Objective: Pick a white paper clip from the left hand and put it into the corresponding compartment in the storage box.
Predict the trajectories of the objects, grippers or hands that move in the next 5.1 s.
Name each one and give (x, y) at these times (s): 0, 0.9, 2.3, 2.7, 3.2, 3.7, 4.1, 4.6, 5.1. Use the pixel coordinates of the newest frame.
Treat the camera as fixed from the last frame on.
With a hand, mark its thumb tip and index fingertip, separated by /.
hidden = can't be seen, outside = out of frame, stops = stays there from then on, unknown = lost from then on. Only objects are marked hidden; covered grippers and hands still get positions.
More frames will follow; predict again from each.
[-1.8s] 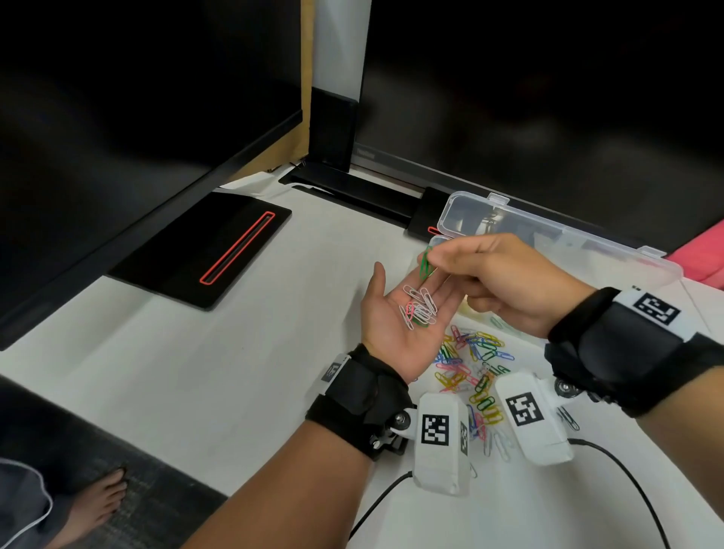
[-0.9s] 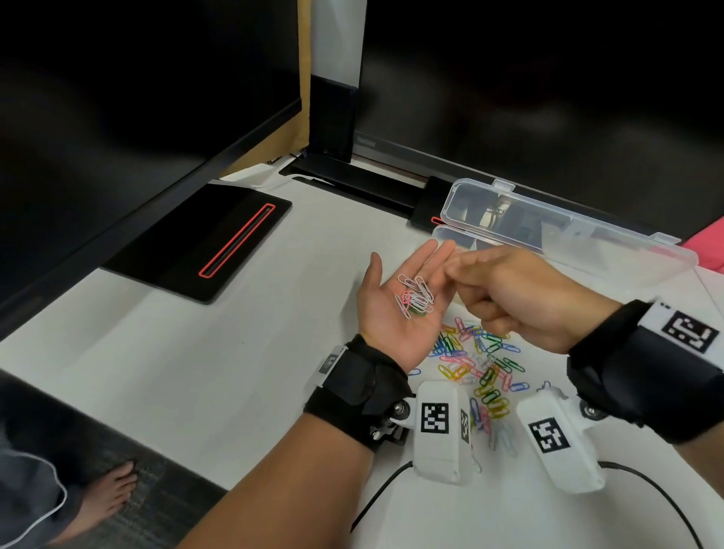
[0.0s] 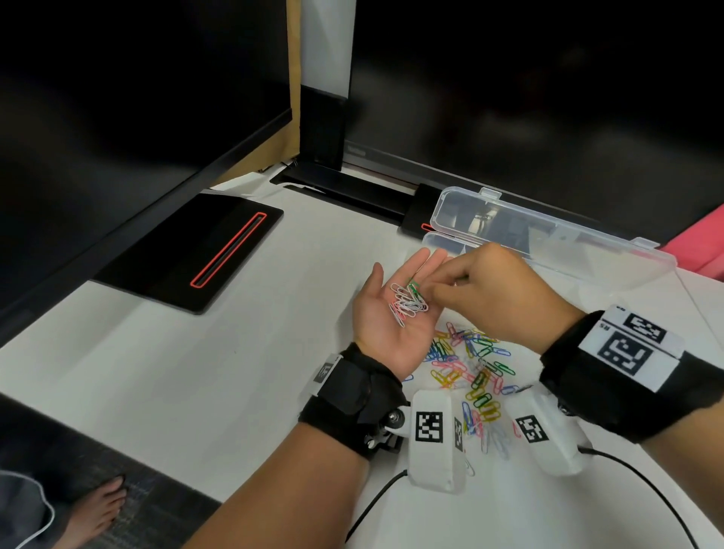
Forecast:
green paper clip: (414, 291) (556, 265) hidden hidden hidden hidden hidden hidden hidden
bunch of white paper clips: (407, 302) (431, 300) (457, 301) (445, 294) (444, 286) (459, 268) (505, 268) (547, 297) (593, 328)
pink paper clip: (396, 307) (417, 306) (442, 307) (424, 303) (424, 295) (419, 296) (416, 297) (420, 310) (408, 296)
left hand: (383, 265)/(430, 259) (413, 268)/(459, 263) (423, 264)/(488, 272) (420, 268)/(484, 274) (418, 270)/(461, 276) (421, 265)/(462, 262) (417, 265)/(460, 259) (420, 278)/(469, 270) (413, 269)/(453, 260)
right hand: (429, 287)/(419, 299) (543, 229)/(557, 257) (462, 308)/(443, 284) (452, 297)/(432, 288) (446, 287)/(428, 285) (458, 265)/(447, 258) (503, 257)/(497, 249) (434, 318)/(442, 338) (580, 316)/(588, 325)

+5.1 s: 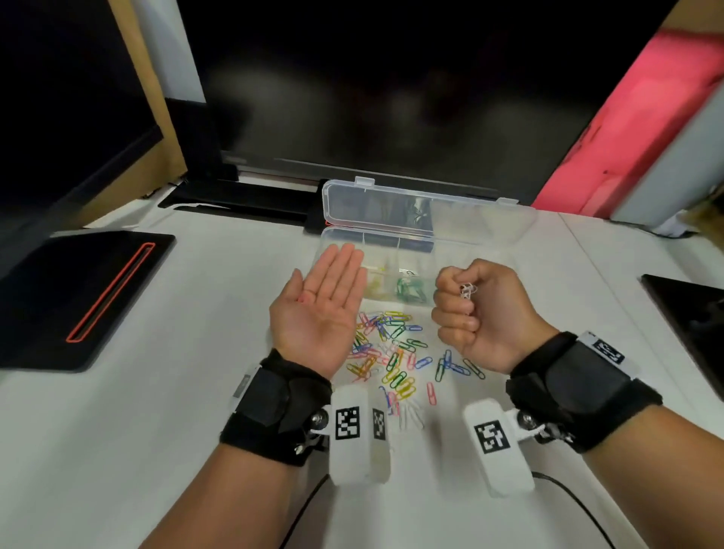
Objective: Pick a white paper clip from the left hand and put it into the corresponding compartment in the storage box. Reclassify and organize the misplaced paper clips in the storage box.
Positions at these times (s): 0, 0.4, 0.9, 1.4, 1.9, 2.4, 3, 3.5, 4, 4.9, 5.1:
pink paper clip: (308, 298) (343, 313) (298, 306) hidden hidden hidden hidden hidden hidden hidden hidden
blue paper clip: hidden hidden hidden (340, 278) (340, 278) hidden hidden (353, 243) (450, 258) hidden hidden
left hand: (307, 270)/(344, 253) (349, 282)/(384, 269) (309, 276)/(336, 256) (291, 280)/(313, 265) (309, 256)/(325, 287) (306, 259)/(319, 270) (309, 261)/(316, 270) (308, 260)/(318, 268) (305, 261)/(316, 269) (314, 266)/(325, 271) (314, 265)/(324, 271)
right hand: (457, 282)/(462, 290) (540, 207)/(571, 238) (462, 203)/(494, 220) (448, 227)/(432, 246) (408, 225)/(414, 248) (338, 258)/(344, 248) (337, 256)/(346, 261) (350, 228)/(353, 239) (440, 247)/(452, 239) (348, 243)/(344, 238) (344, 247)/(343, 241)

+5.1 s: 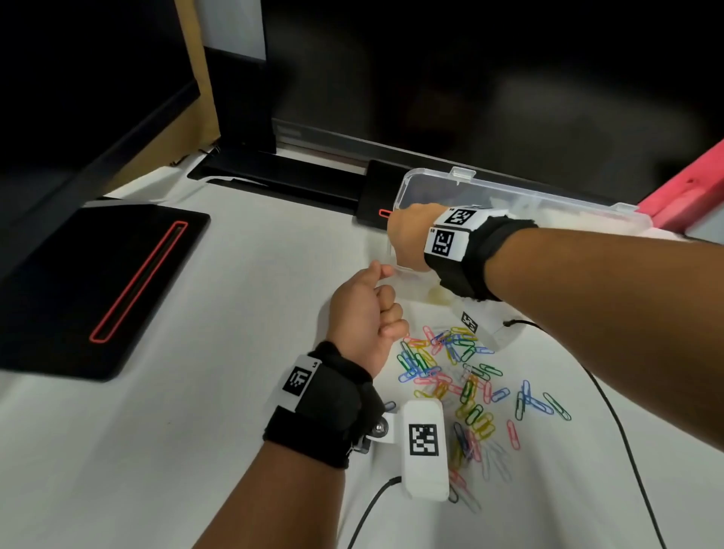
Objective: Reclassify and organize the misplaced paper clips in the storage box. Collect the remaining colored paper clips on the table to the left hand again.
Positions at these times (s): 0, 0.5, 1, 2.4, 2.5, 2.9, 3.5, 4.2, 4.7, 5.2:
pink paper clip: hidden hidden hidden (394, 300) (412, 314) (485, 343) (602, 271) hidden hidden hidden
pile of colored paper clips: (458, 383) (458, 383) (458, 383) (458, 383) (458, 383) (458, 383) (458, 383) (458, 383) (454, 392) (455, 409)
left hand: (376, 268)/(390, 277) (377, 267)/(387, 277) (375, 267)/(386, 275) (378, 245)/(431, 281) (398, 254)/(448, 297) (477, 277)/(509, 336) (443, 371)/(432, 353) (413, 429)/(430, 412) (442, 345)/(417, 346) (405, 370)/(393, 337)
right hand: (404, 246)/(407, 240) (518, 240)/(525, 254) (517, 265)/(545, 256) (403, 299)/(384, 300) (420, 314)/(404, 317) (491, 331)/(485, 344) (618, 261)/(597, 261) (551, 442)/(571, 428) (482, 436)/(492, 343) (470, 352)/(450, 340)

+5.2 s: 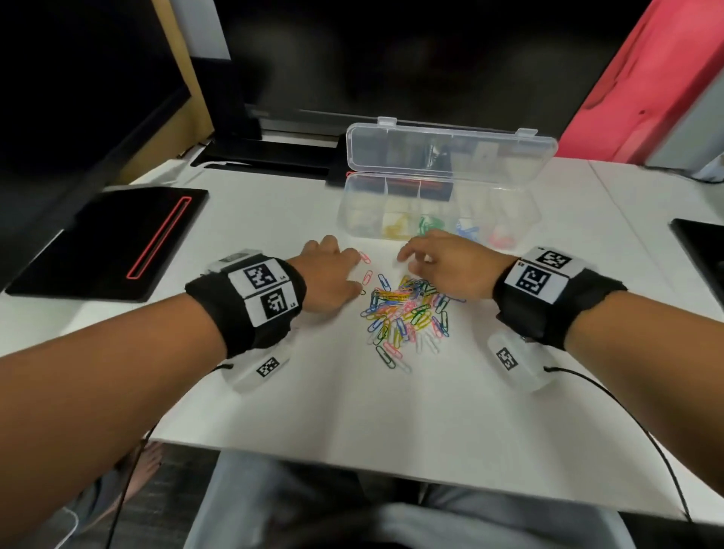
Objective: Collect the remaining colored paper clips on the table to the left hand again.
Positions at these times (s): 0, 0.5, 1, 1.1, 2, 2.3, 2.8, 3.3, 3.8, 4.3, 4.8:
pile of colored paper clips: (405, 314) (405, 314) (405, 314) (403, 312) (406, 300) (401, 283) (406, 232) (356, 268) (306, 271) stops
left hand: (358, 284)/(353, 264) (346, 270)/(365, 253) (354, 265)/(370, 256) (374, 277)/(385, 268) (393, 315)/(386, 309) (387, 280)/(400, 287) (378, 207)/(415, 223) (351, 237)/(378, 224) (301, 244)/(324, 226) stops
right hand: (409, 265)/(398, 261) (424, 268)/(398, 248) (421, 275)/(413, 256) (420, 287)/(428, 262) (400, 341)/(398, 293) (395, 305)/(398, 294) (397, 251)/(391, 239) (340, 239)/(334, 214) (395, 371)/(394, 357) (358, 330)/(373, 238) (373, 356)/(350, 288)

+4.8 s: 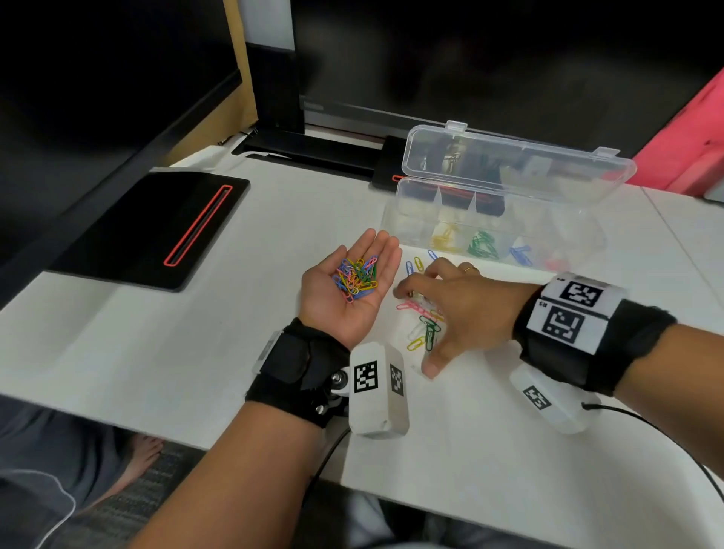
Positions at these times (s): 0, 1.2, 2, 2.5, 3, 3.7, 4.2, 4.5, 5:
pile of colored paper clips: (356, 277) (398, 280) (372, 268) (376, 270) (365, 264) (352, 258) (356, 261) (368, 265) (370, 260)
left hand: (350, 249)/(378, 236) (395, 252)/(422, 243) (369, 243)/(397, 227) (369, 243)/(401, 226) (361, 241)/(390, 222) (349, 235)/(377, 217) (349, 235)/(379, 219) (364, 241)/(395, 228) (366, 236)/(395, 224)
right hand: (421, 376)/(396, 298) (398, 249)/(393, 233) (413, 267)/(416, 243) (398, 250)/(390, 245) (432, 395)/(437, 390) (395, 338)/(406, 261) (428, 295)/(414, 295) (449, 240)/(443, 233) (378, 230)/(367, 230)

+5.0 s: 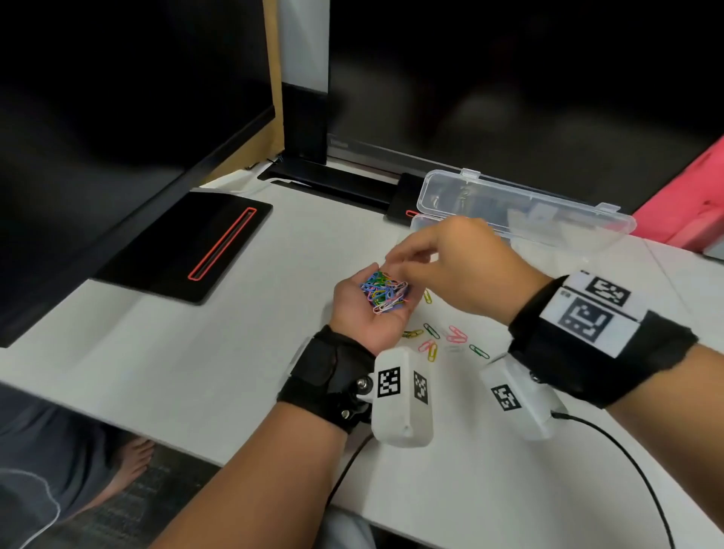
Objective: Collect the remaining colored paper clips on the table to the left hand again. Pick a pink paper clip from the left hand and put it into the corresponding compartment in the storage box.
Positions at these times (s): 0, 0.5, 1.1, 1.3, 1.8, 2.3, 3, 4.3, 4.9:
pile of colored paper clips: (384, 291) (328, 274) (348, 282) (350, 285) (353, 285) (364, 291) (418, 311) (411, 311) (402, 304)
left hand: (381, 268)/(409, 259) (325, 253)/(354, 239) (345, 259)/(373, 246) (347, 260)/(375, 249) (350, 261)/(377, 250) (363, 266)/(392, 257) (416, 286)/(450, 278) (411, 284)/(433, 278) (405, 279)/(434, 274)
right hand: (395, 264)/(385, 264) (376, 376)/(352, 340) (394, 310)/(418, 298) (402, 306)/(401, 291) (428, 381)/(419, 307) (462, 343)/(445, 342) (436, 288)/(425, 273) (413, 295)/(410, 279) (454, 355)/(448, 298)

